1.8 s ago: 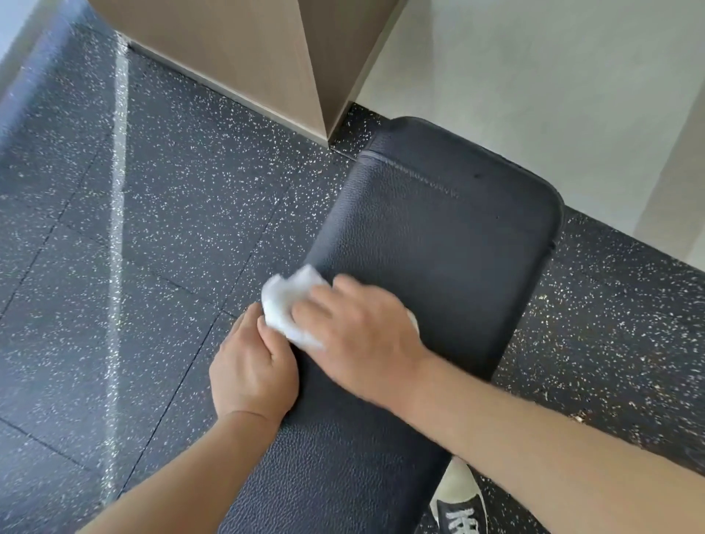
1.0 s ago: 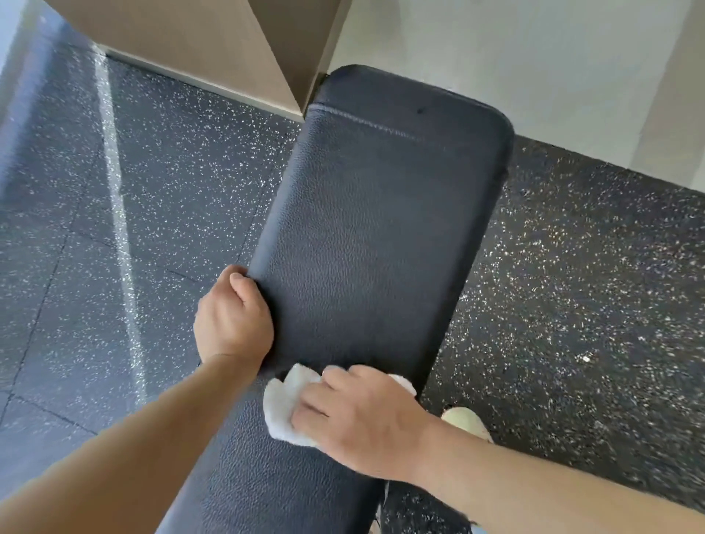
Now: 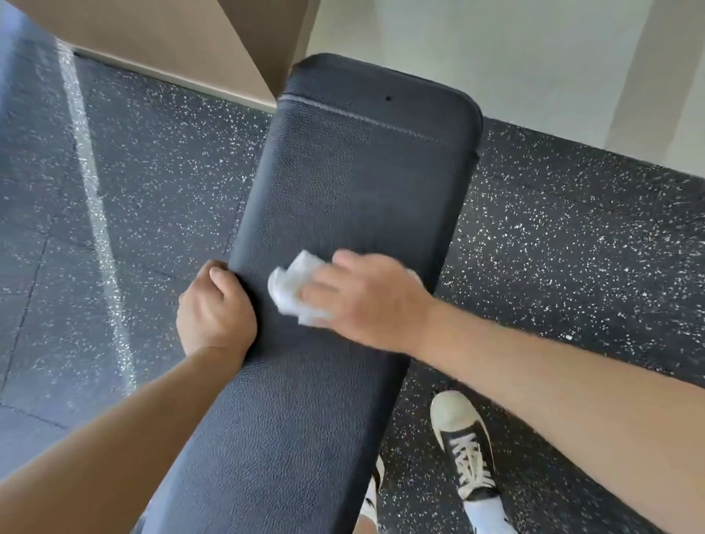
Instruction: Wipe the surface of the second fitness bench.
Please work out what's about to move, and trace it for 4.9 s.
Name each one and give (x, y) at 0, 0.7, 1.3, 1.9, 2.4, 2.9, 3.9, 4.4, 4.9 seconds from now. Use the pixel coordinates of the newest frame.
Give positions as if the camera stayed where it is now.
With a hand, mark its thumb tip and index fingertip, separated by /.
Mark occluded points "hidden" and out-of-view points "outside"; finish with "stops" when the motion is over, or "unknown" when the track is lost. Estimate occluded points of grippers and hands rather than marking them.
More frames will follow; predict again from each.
white cloth towel: (295, 288) (264, 159) (241, 162) (409, 95) (382, 72) (277, 49) (358, 48) (334, 58) (465, 61)
left hand: (209, 273)/(231, 284) (211, 272)/(226, 289) (226, 228)/(248, 228) (258, 106)/(276, 133) (261, 116)/(275, 133) (263, 113)/(276, 126) (262, 116)/(277, 128) (263, 114)/(278, 128) (261, 115)/(276, 133)
right hand: (309, 297)/(303, 285) (254, 174)/(263, 151) (245, 175)/(264, 163) (410, 95)/(430, 101) (391, 74)/(415, 83) (269, 52)/(295, 63) (348, 44)/(355, 70) (327, 56)/(327, 73) (459, 59)/(443, 68)

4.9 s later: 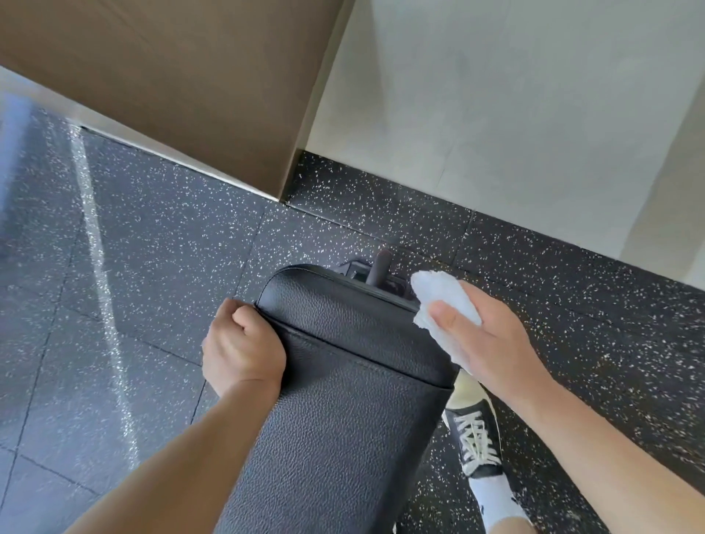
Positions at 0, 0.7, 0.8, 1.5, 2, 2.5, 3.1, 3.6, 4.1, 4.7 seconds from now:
white cloth towel: (443, 303) (448, 310) (471, 341) (433, 468) (413, 518) (466, 395) (412, 514) outside outside outside
left hand: (233, 321)/(252, 322) (239, 308)/(258, 323) (268, 311)/(267, 306) (312, 452)/(287, 398) (311, 448)/(289, 398) (310, 455)/(287, 406) outside/(318, 504) outside/(315, 521) outside outside
right hand: (435, 307)/(421, 298) (438, 311)/(430, 307) (461, 332)/(452, 322) (428, 465)/(424, 460) (408, 519)/(409, 497) (457, 391)/(456, 380) (403, 513)/(405, 490) outside outside outside

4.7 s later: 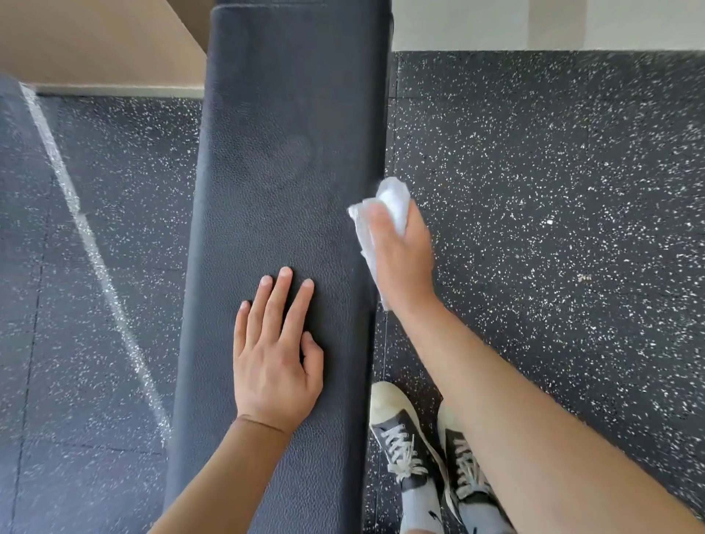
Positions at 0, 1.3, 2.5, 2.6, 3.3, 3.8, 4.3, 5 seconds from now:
white cloth towel: (380, 217) (377, 335) (366, 484) outside outside outside outside (141, 482)
left hand: (304, 334)/(304, 281) (302, 335)/(302, 280) outside/(284, 497) outside/(284, 499) outside/(267, 532) outside outside outside
right hand: (364, 209)/(368, 212) (369, 328)/(367, 322) (356, 489)/(355, 469) outside/(348, 521) outside outside outside/(147, 523) (142, 482)/(150, 470)

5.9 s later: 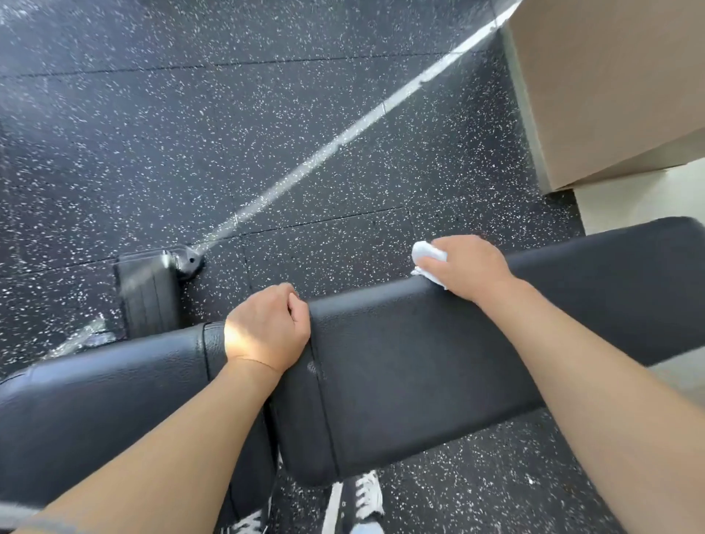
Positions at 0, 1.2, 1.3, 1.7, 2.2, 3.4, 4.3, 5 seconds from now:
white cloth towel: (428, 261) (301, 283) (324, 281) (420, 259) (504, 242) (513, 238) (605, 216) (663, 228)
left hand: (288, 297)/(290, 313) (287, 298)/(291, 309) (288, 299)/(296, 308) (308, 288)/(318, 295) (439, 257)/(432, 284) (484, 248)/(485, 271) (612, 224)/(599, 247) (615, 223)/(591, 238)
right hand: (421, 255)/(446, 268) (294, 277)/(323, 292) (321, 273)/(351, 285) (413, 253)/(435, 265) (499, 234)/(520, 247) (512, 234)/(532, 243) (606, 206)/(616, 221) (670, 243)/(674, 240)

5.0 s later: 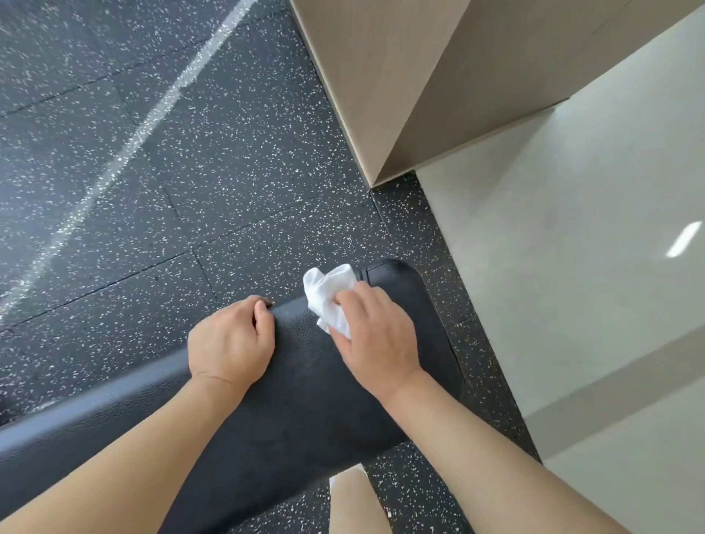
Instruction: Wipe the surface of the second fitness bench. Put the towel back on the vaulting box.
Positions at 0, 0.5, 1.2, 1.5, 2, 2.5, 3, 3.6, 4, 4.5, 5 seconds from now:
white cloth towel: (329, 295) (256, 305) outside outside outside hidden hidden hidden hidden hidden hidden
left hand: (258, 303)/(266, 312) (225, 324)/(228, 341) outside outside outside unknown
right hand: (335, 317)/(347, 308) (251, 325)/(269, 315) outside outside outside unknown

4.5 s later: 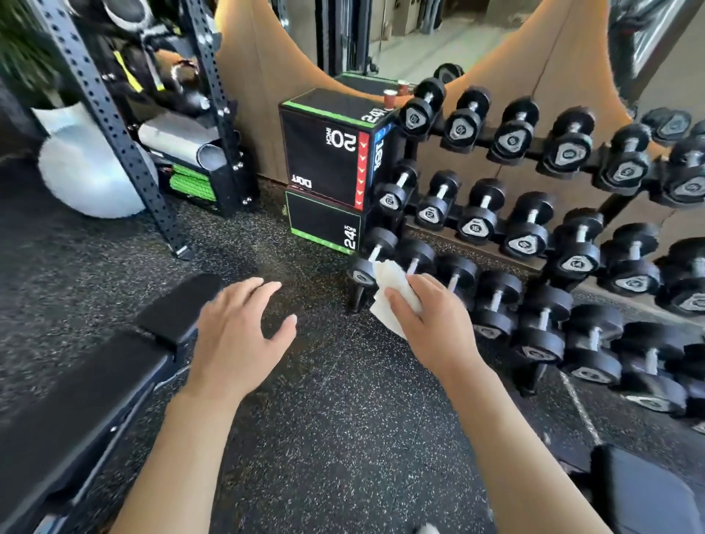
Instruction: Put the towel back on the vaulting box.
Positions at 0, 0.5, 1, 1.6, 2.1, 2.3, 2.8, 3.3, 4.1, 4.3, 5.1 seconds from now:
white cloth towel: (392, 295) (350, 235) (370, 160) (331, 140) (267, 115) (261, 106) (277, 95) (321, 86) (329, 71) (323, 67) (327, 79)
left hand: (292, 315)/(277, 286) (265, 261)/(251, 241) (302, 172)/(290, 161) (275, 145)/(266, 135) (215, 109)/(210, 102) (209, 101)/(205, 95) (227, 88)/(225, 81) (279, 78)/(276, 73) (294, 69)/(294, 64) (293, 63)/(293, 60) (302, 74)/(305, 74)
right hand: (393, 290)/(419, 311) (350, 233)/(370, 246) (370, 157)/(385, 168) (332, 137)/(345, 146) (268, 113)/(278, 120) (263, 105)/(272, 108) (278, 93)/(287, 100) (322, 85)/(328, 89) (329, 70)/(334, 76) (324, 67)/(328, 71) (328, 78)/(331, 81)

